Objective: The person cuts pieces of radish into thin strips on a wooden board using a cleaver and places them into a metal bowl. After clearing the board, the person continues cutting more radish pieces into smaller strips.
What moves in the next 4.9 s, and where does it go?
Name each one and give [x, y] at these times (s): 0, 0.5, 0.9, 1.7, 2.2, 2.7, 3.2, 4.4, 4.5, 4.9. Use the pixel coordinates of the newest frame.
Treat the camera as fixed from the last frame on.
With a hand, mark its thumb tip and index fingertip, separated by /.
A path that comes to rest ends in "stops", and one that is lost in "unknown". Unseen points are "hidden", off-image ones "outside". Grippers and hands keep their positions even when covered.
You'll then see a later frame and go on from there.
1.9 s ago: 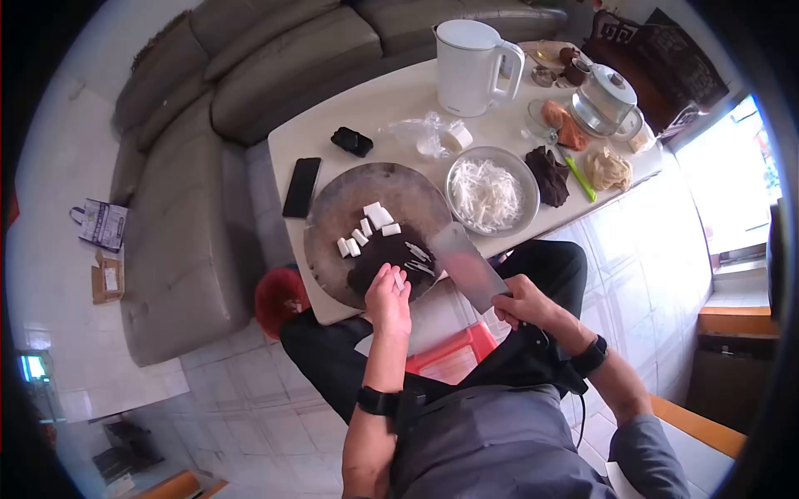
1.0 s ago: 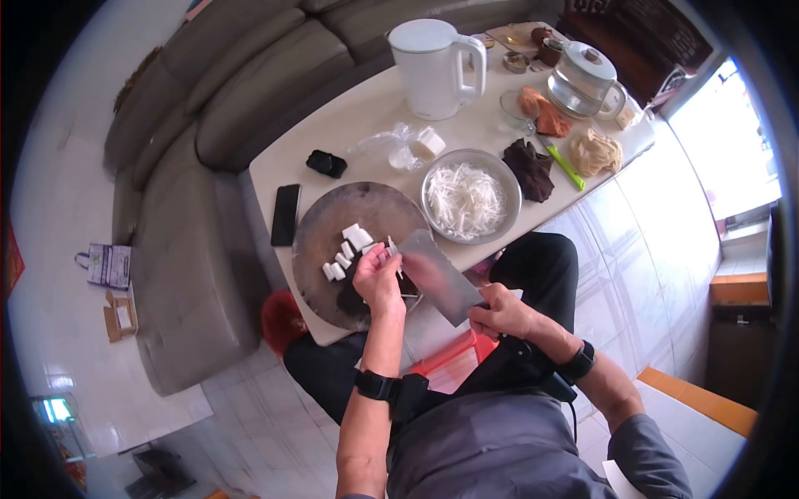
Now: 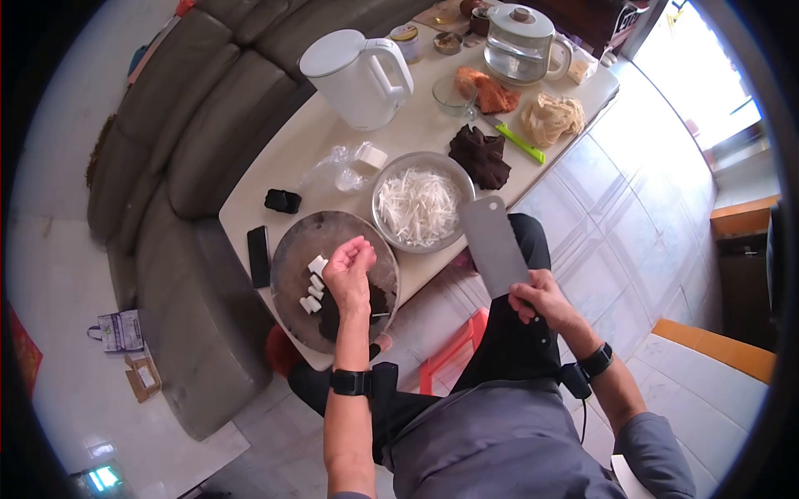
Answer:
steel cleaver with black handle: [497, 249] [498, 246] [502, 244] [503, 242] [427, 288] [350, 333] [350, 336] [345, 337] [345, 337] [337, 332]
left hand: [365, 249]/[358, 237] [391, 324]/[387, 318] [392, 323]/[392, 319] [394, 255]/[388, 243] [354, 337]/[353, 330] stops
right hand: [513, 288]/[517, 300] [511, 283]/[510, 291] [514, 281]/[513, 291] [512, 280]/[511, 288] [460, 322]/[468, 322] [403, 350]/[400, 343] [401, 355]/[398, 347] [395, 357]/[393, 349] [395, 354]/[391, 347] [384, 356]/[383, 348]

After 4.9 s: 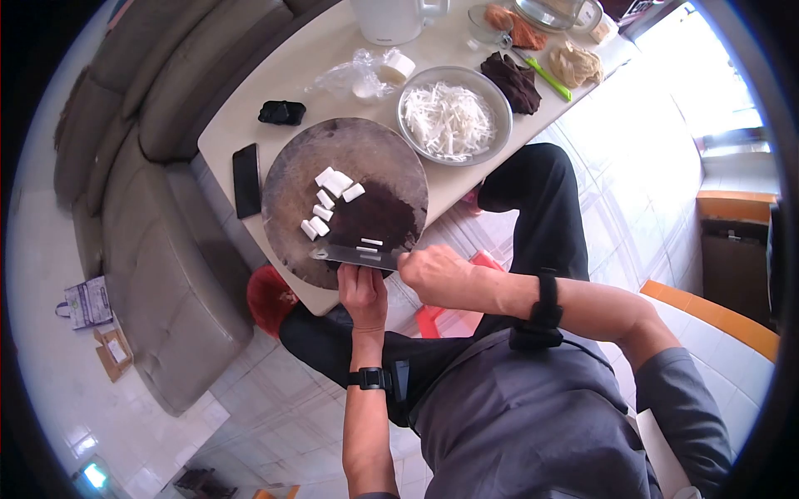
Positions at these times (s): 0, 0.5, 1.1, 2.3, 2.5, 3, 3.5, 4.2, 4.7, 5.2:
steel cleaver with black handle: [358, 256] [368, 251] [357, 260] [355, 261] [356, 252] [372, 257] [363, 256] [382, 231] [389, 233] [396, 232]
left hand: [370, 266]/[370, 257] [371, 268]/[370, 260] [370, 270]/[369, 259] [370, 270]/[368, 260] [370, 268]/[368, 260] [370, 268]/[368, 261] [370, 267]/[368, 259] [371, 267]/[365, 255] [390, 268]/[386, 255] [392, 267]/[386, 255]
right hand: [419, 283]/[417, 274] [433, 276]/[427, 267] [418, 285]/[415, 275] [415, 287]/[411, 276] [413, 279]/[412, 269] [435, 272]/[431, 265] [425, 272]/[420, 264] [435, 261]/[434, 255] [441, 260]/[444, 258] [448, 264]/[446, 259]

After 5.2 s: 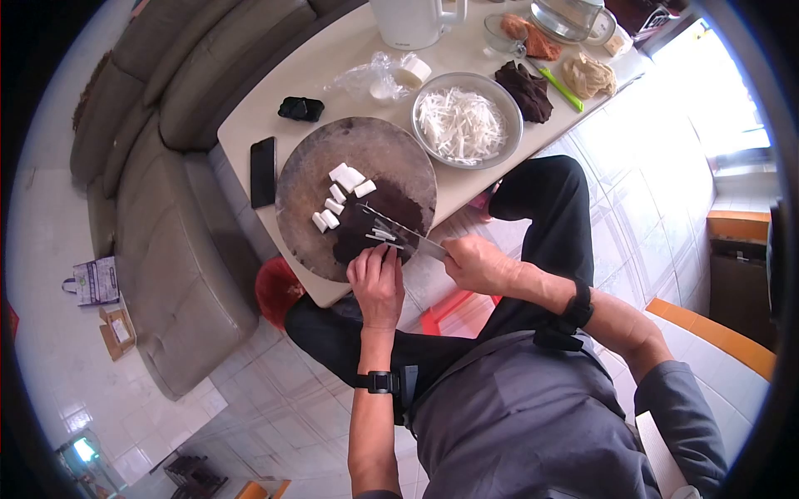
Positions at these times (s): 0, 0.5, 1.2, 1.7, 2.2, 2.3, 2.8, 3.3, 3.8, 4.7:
steel cleaver with black handle: [403, 228] [403, 228] [411, 224] [412, 222] [396, 234] [394, 234] [395, 241] [367, 238] [386, 231] [396, 236]
left hand: [397, 263]/[392, 250] [397, 261]/[392, 249] [382, 251]/[374, 240] [384, 252]/[379, 240] stops
right hand: [451, 262]/[450, 258] [450, 258]/[453, 258] [454, 258]/[457, 257] [454, 253]/[458, 254] [452, 257]/[453, 254] [453, 255]/[454, 251] [454, 262]/[452, 258] [427, 264]/[423, 254] [448, 255]/[447, 251] [454, 258]/[457, 254]

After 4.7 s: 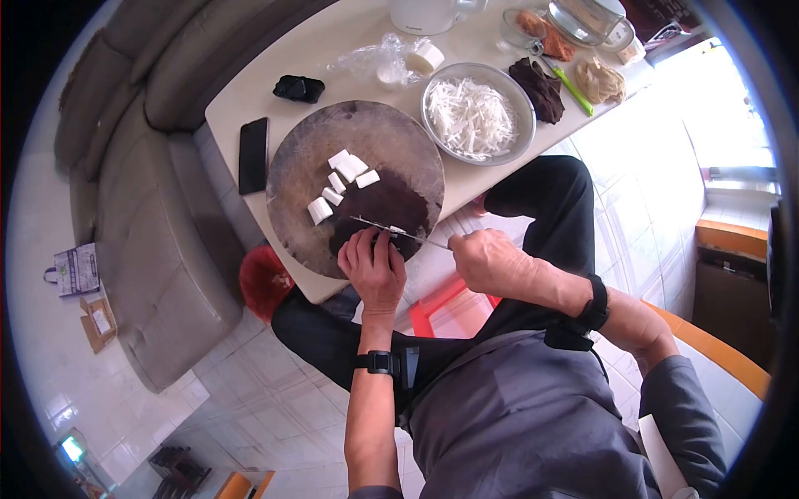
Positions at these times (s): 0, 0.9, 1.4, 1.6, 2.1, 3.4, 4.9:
steel cleaver with black handle: [402, 233] [380, 232] [410, 233] [405, 219] [411, 238] [433, 229] [421, 244]
small white radish piece: [391, 231] [383, 229] [389, 235] [382, 247] [370, 259] [377, 246] [380, 244]
left hand: [390, 245]/[384, 232] [392, 247]/[384, 233] [383, 248]/[377, 234] [343, 246]/[336, 232] [348, 256]/[355, 240] [368, 246]/[353, 240] [370, 260]/[364, 256]
right hand: [464, 259]/[467, 256] [444, 259]/[440, 250] [467, 263]/[466, 256] [455, 257]/[460, 256] [454, 269]/[460, 280] [467, 263]/[477, 275] [470, 273]/[476, 272]

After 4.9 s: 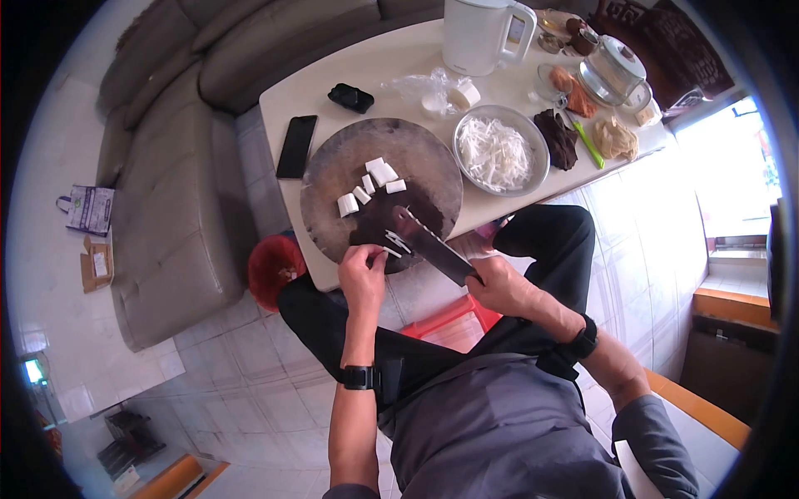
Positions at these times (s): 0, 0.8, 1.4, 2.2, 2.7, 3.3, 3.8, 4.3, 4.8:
steel cleaver with black handle: [433, 247] [417, 261] [416, 261] [403, 261] [434, 236] [439, 244] [440, 237] [416, 285] [443, 241]
small white radish piece: [396, 245] [394, 244] [394, 244] [396, 247] [393, 239] [397, 240] [397, 240] [385, 288] [397, 241]
left hand: [384, 257]/[379, 252] [392, 261]/[391, 256] [390, 261]/[391, 257] [388, 263]/[389, 254] [371, 243]/[376, 237] [370, 237]/[371, 238] [366, 286]/[367, 281] [369, 277]/[373, 276] [392, 230]/[383, 223]
right hand: [472, 280]/[477, 281] [467, 294]/[470, 292] [465, 293]/[465, 289] [460, 292]/[458, 283] [463, 273]/[472, 284] [471, 281]/[474, 289] [474, 270]/[481, 280] [459, 306]/[465, 313] [480, 281]/[485, 291]

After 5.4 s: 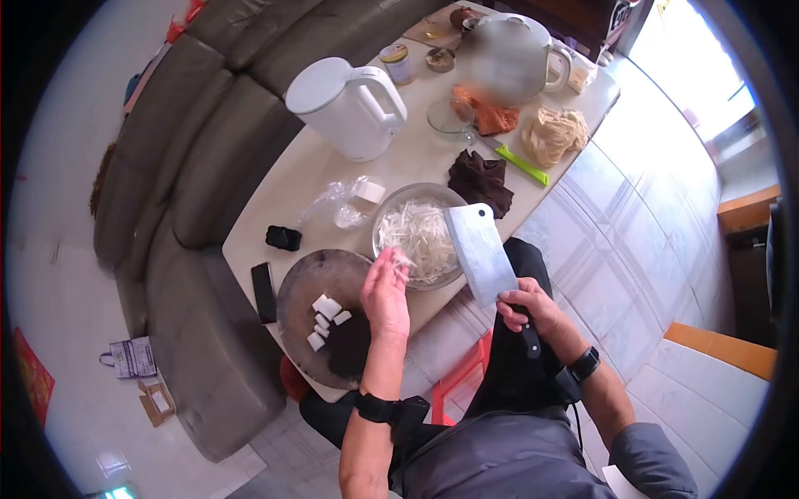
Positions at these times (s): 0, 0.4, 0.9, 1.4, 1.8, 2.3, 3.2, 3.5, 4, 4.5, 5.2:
steel cleaver with black handle: [483, 256] [480, 251] [469, 257] [454, 269] [430, 301] [351, 372] [343, 372] [333, 370] [349, 375] stops
white radish chunk: [321, 331] [321, 331] [321, 331] [321, 331] [348, 362] [353, 361] stops
left hand: [384, 262]/[387, 249] [402, 268]/[393, 257] [365, 306]/[357, 297] [326, 338]/[310, 326] [353, 369]/[339, 367] [356, 371]/[352, 368] stops
right hand: [503, 294]/[505, 305] [502, 286]/[507, 297] [493, 290]/[493, 296] [480, 300]/[479, 307] [461, 335]/[465, 343] [398, 383]/[394, 376] [393, 383]/[387, 371] [381, 380]/[376, 372] [400, 386]/[397, 379] stops

